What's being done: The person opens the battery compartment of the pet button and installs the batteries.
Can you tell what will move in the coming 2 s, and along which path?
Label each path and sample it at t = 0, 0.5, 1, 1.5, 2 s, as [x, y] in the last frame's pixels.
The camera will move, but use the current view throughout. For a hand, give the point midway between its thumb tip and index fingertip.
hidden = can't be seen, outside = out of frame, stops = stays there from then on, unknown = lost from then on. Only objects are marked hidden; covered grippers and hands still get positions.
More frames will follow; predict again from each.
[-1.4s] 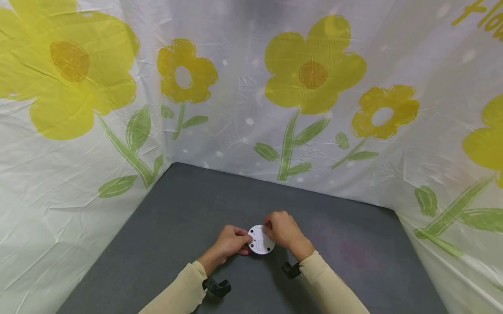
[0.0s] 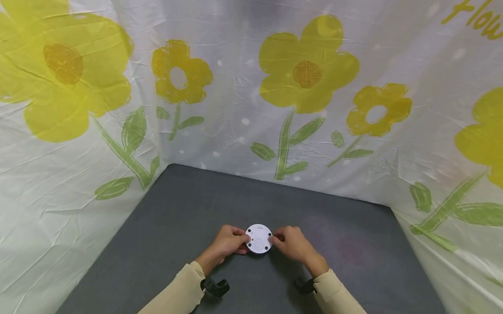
round blue and white pet button: [259, 239] [258, 230] [264, 213] [265, 217] [263, 232]
left hand: [246, 238] [246, 226] [250, 208] [253, 211] [253, 226]
right hand: [267, 240] [264, 228] [269, 212] [271, 215] [267, 229]

